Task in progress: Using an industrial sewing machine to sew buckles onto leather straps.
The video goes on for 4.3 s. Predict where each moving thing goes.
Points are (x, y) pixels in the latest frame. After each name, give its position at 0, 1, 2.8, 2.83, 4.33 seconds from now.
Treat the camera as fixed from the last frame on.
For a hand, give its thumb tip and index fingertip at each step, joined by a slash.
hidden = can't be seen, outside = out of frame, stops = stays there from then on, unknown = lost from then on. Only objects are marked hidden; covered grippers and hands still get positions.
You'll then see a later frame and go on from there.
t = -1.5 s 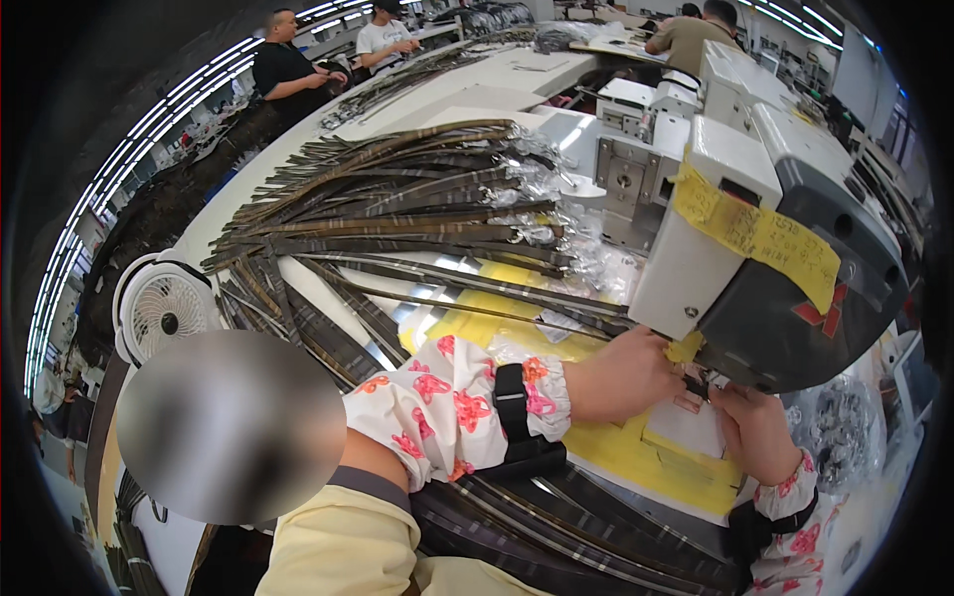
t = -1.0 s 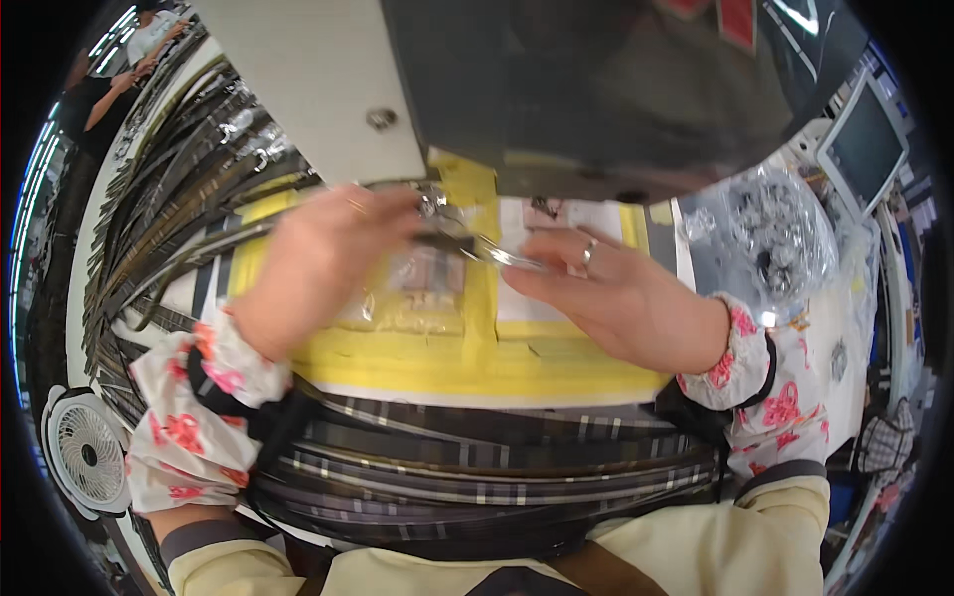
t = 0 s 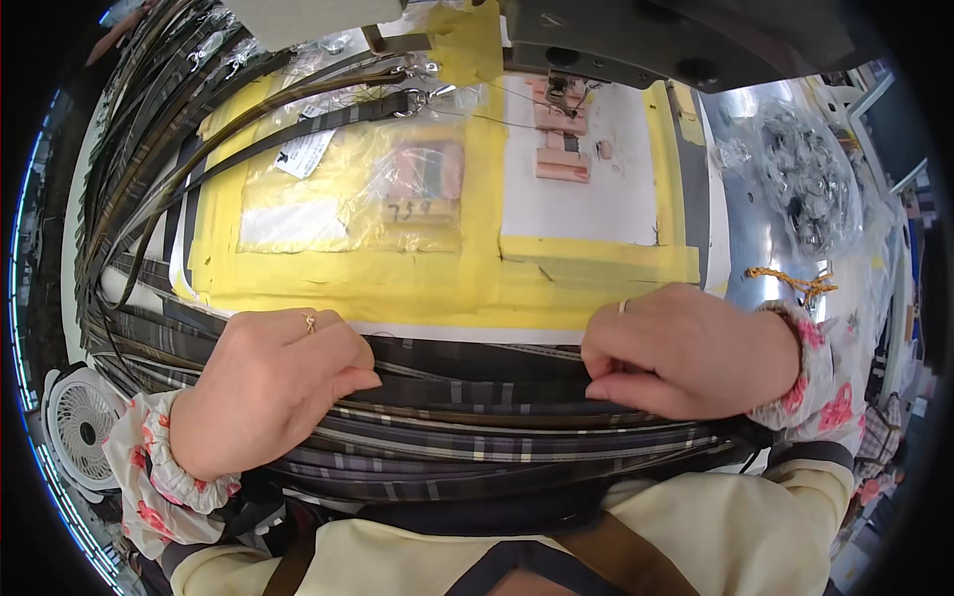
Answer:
dark plaid leather strap: (462, 362) (411, 396) (281, 183) (277, 187) (199, 235)
silver metal swivel buckle: hidden hidden (667, 176) (650, 178) (539, 181)
left hand: (366, 397)/(354, 380) (350, 405)/(357, 376) (541, 222)/(534, 202) (539, 221)/(523, 206) (515, 204)/(544, 151)
right hand: (600, 399)/(607, 373) (606, 400)/(615, 379) (674, 199)/(663, 167) (658, 205)/(646, 173) (551, 201)/(561, 181)

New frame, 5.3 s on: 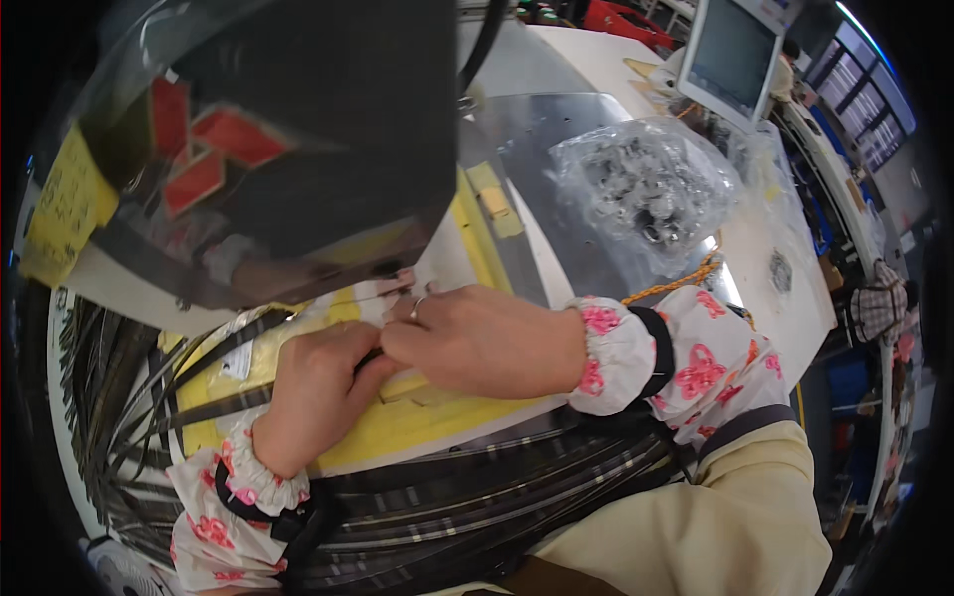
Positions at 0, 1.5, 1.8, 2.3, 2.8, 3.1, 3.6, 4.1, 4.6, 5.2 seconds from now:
dark plaid leather strap: (216, 407) (229, 356) (225, 356) (223, 376) (214, 372) (217, 383) (204, 360) (201, 380) (196, 374) (191, 362)
silver metal swivel buckle: hidden hidden hidden (454, 288) (422, 290) (429, 299) hidden hidden hidden hidden
left hand: (395, 363)/(379, 353) (417, 320)/(423, 306) (430, 313)/(440, 299) (382, 323)/(423, 295) (350, 313)/(390, 291) (353, 313)/(384, 291) (358, 317)/(384, 290) (389, 331)/(402, 301) (375, 323)/(395, 292) (359, 322)/(390, 281)
right hand: (417, 361)/(416, 344) (492, 267)/(482, 250) (493, 249)/(487, 239) (458, 298)/(443, 275) (443, 290)/(420, 281) (451, 297)/(421, 291) (453, 306)/(425, 284) (476, 306)/(449, 287) (470, 298)/(443, 277) (464, 288)/(435, 264)

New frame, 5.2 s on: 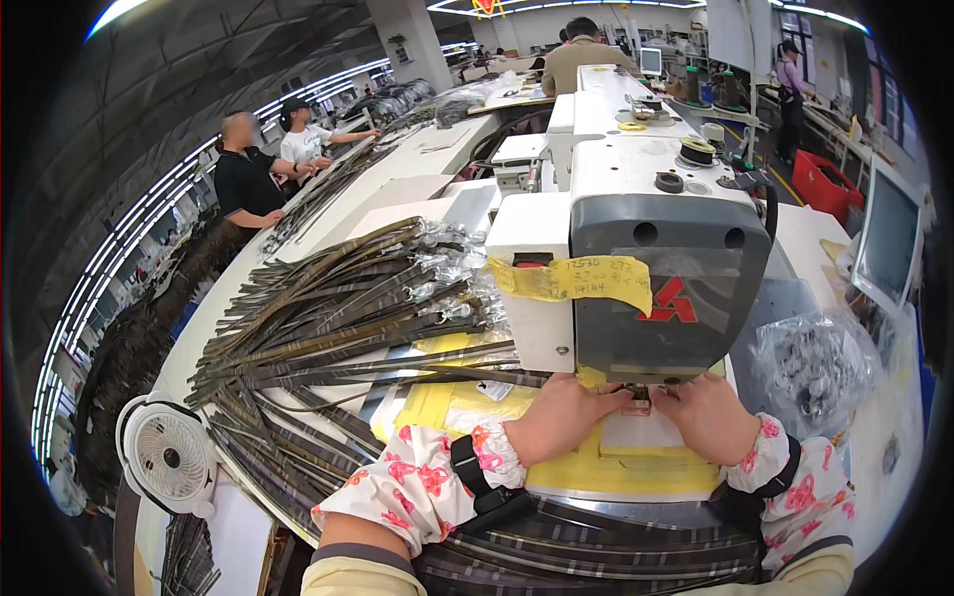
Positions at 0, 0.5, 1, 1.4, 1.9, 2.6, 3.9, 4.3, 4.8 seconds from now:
left hand: (590, 410)/(624, 390) (593, 408)/(625, 394) (592, 412)/(623, 395) (595, 415)/(623, 397) (595, 411)/(622, 393) (591, 410)/(624, 394) (604, 412)/(625, 396) (609, 414)/(624, 394) (599, 412)/(622, 400)
right hand: (672, 413)/(660, 390) (673, 413)/(660, 393) (671, 415)/(657, 392) (671, 416)/(659, 395) (671, 415)/(660, 395) (674, 416)/(663, 395) (673, 414)/(660, 394) (673, 412)/(656, 399) (659, 423)/(653, 419)

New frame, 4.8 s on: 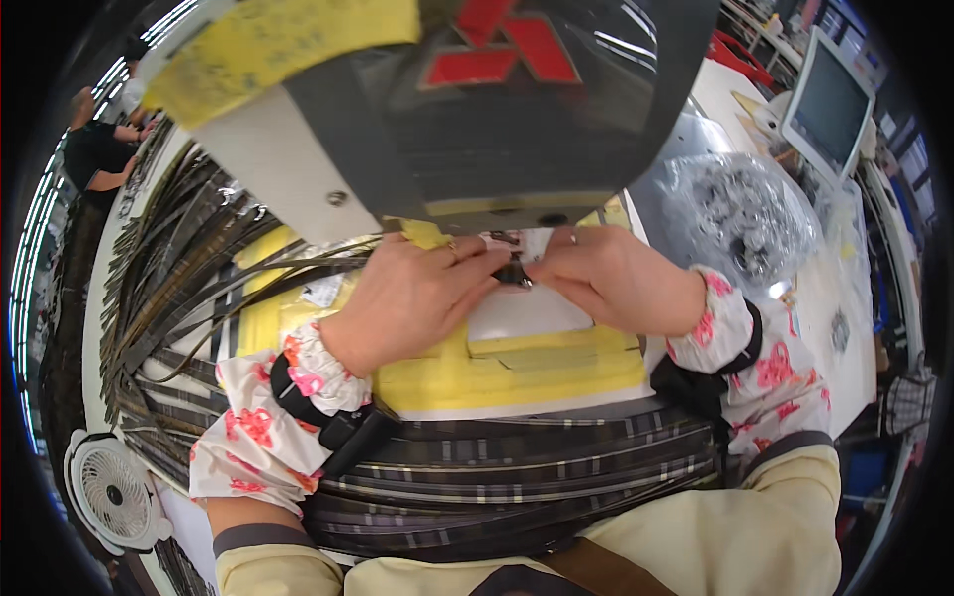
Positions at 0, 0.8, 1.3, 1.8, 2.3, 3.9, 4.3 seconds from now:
dark plaid leather strap: (276, 285) (315, 277) (315, 275) (297, 278) (283, 274) (281, 274) (279, 285)
silver metal swivel buckle: (531, 274) (533, 254) (536, 251) (539, 253) (534, 247) (532, 250) hidden
left hand: (470, 283)/(498, 263) (465, 284)/(500, 270) (475, 292)/(514, 258) (469, 290)/(489, 282) (468, 277)/(484, 270) (456, 281)/(474, 278) (494, 290)/(501, 281)
right hand: (554, 288)/(546, 284) (571, 276)/(549, 266) (567, 278)/(550, 270) (568, 282)/(558, 271) (565, 270)/(554, 260) stops

